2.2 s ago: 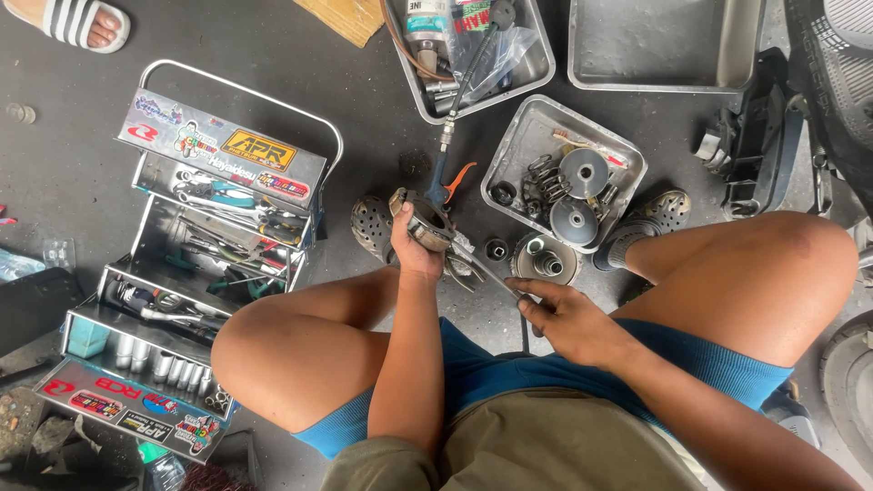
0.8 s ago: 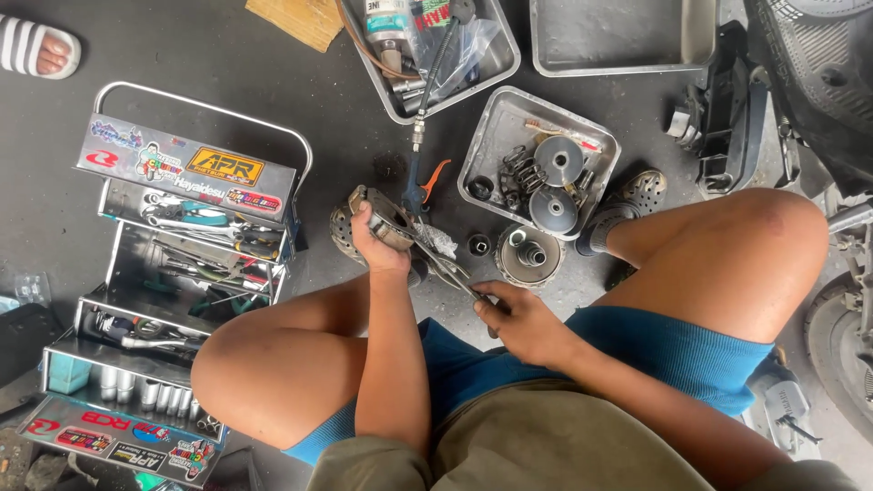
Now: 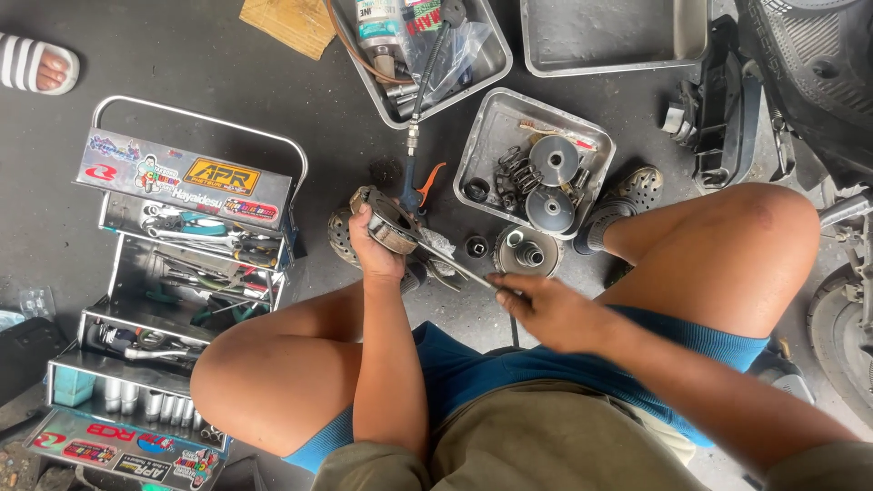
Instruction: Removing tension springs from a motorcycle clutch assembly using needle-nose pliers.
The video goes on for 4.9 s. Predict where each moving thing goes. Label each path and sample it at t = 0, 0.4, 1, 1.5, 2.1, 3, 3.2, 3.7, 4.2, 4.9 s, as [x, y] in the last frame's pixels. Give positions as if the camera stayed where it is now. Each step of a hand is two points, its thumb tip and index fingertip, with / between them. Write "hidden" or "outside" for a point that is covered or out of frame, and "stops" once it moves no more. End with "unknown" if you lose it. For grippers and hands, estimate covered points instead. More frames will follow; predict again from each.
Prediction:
round metal clutch shoe assembly: [386, 222] [384, 217] [392, 228] [374, 225] [391, 231] [373, 226] [371, 227] [366, 226] stops
long blue-handled screwdriver: [484, 282] [477, 293] [501, 296] [478, 303] [503, 298] [492, 292] [487, 290] [476, 311] [461, 307] [451, 308]
grey metal clutch retaining plate: [391, 214] [392, 210] [401, 222] [382, 219] [399, 223] [375, 216] [377, 216] [370, 214] stops
left hand: [365, 206]/[388, 200] [390, 211]/[354, 188] [406, 234]/[373, 198] [391, 235]/[351, 206] [411, 243]/[384, 205] [348, 226]/[354, 194] [364, 228]/[367, 196] [345, 224]/[357, 195] [341, 220]/[362, 203] [341, 224]/[357, 208]
right hand: [504, 299]/[486, 289] [491, 311]/[482, 298] [532, 323]/[516, 297] [496, 337]/[492, 314] [544, 331]/[519, 302] [513, 318]/[510, 303] [505, 313]/[499, 299] [484, 320]/[464, 296] [466, 320]/[455, 302] [458, 317]/[450, 302]

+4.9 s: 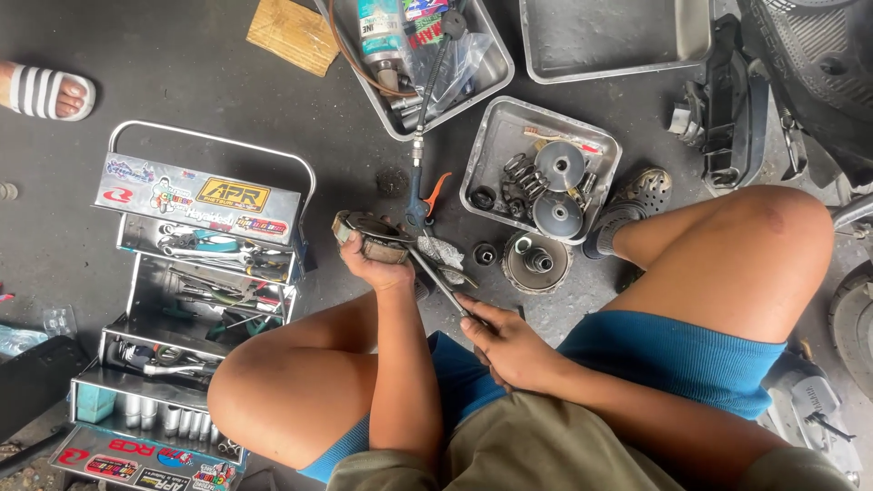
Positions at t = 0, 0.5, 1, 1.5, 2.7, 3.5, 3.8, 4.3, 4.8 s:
round metal clutch shoe assembly: [372, 237] [369, 235] [429, 242] [446, 223] [382, 220] [379, 231] [379, 232] [376, 232] [400, 231]
long blue-handled screwdriver: [461, 312] [458, 313] [513, 226] [496, 283] [484, 311] [487, 301] [485, 301] [470, 309] [492, 311]
grey metal clutch retaining plate: [375, 226] [372, 226] [431, 240] [466, 220] [389, 212] [382, 220] [385, 223] [381, 223] [403, 230]
left hand: [350, 232]/[365, 216] [343, 240]/[359, 213] [369, 223]/[415, 200] [463, 257]/[422, 187] [348, 216]/[377, 187] [340, 231]/[368, 208] [342, 233]/[368, 200] [342, 235]/[364, 199] [349, 235]/[392, 188]
right hand: [467, 322]/[459, 306] [466, 327]/[457, 300] [486, 240]/[500, 244] [487, 235]/[474, 261] [492, 320]/[469, 290] [487, 307]/[469, 292] [490, 313]/[472, 299] [478, 319]/[463, 302] [501, 332]/[484, 309]

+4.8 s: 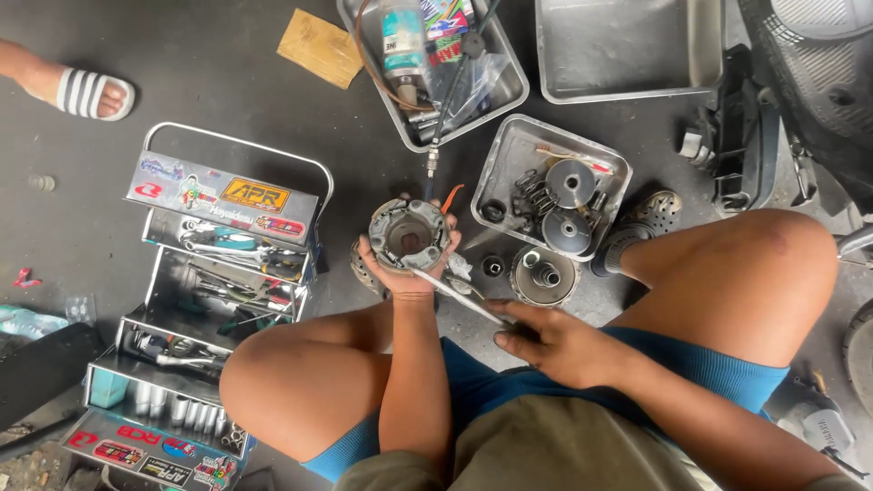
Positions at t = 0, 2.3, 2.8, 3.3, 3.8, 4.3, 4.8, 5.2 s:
round metal clutch shoe assembly: [408, 237] [425, 225] [416, 203] [348, 82] [214, 118] [131, 134] [122, 116] [177, 125]
long blue-handled screwdriver: [494, 316] hidden hidden hidden [498, 203] [397, 113] [362, 68] [362, 68]
grey metal clutch retaining plate: [411, 236] hidden hidden hidden [487, 208] [460, 203] stops
left hand: [359, 239]/[402, 196] [384, 199]/[441, 185] [358, 178]/[433, 162] [259, 71]/[383, 36] [119, 112]/[221, 55] [40, 148]/[136, 85] [36, 108]/[129, 68] [179, 101]/[203, 76]

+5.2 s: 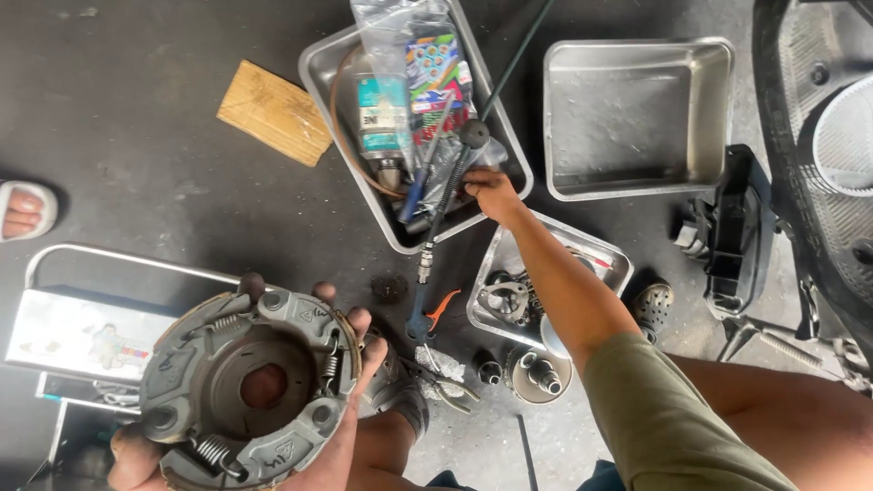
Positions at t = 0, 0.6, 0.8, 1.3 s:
round metal clutch shoe assembly: [251, 389] [310, 364] [298, 385] [288, 432]
left hand: [257, 361]/[265, 282] [199, 401]/[292, 275] [183, 431]/[281, 291] [177, 464]/[261, 363]
right hand: [466, 188]/[461, 185] [430, 207]/[456, 191] [437, 204]/[448, 203] [502, 214]/[514, 202]

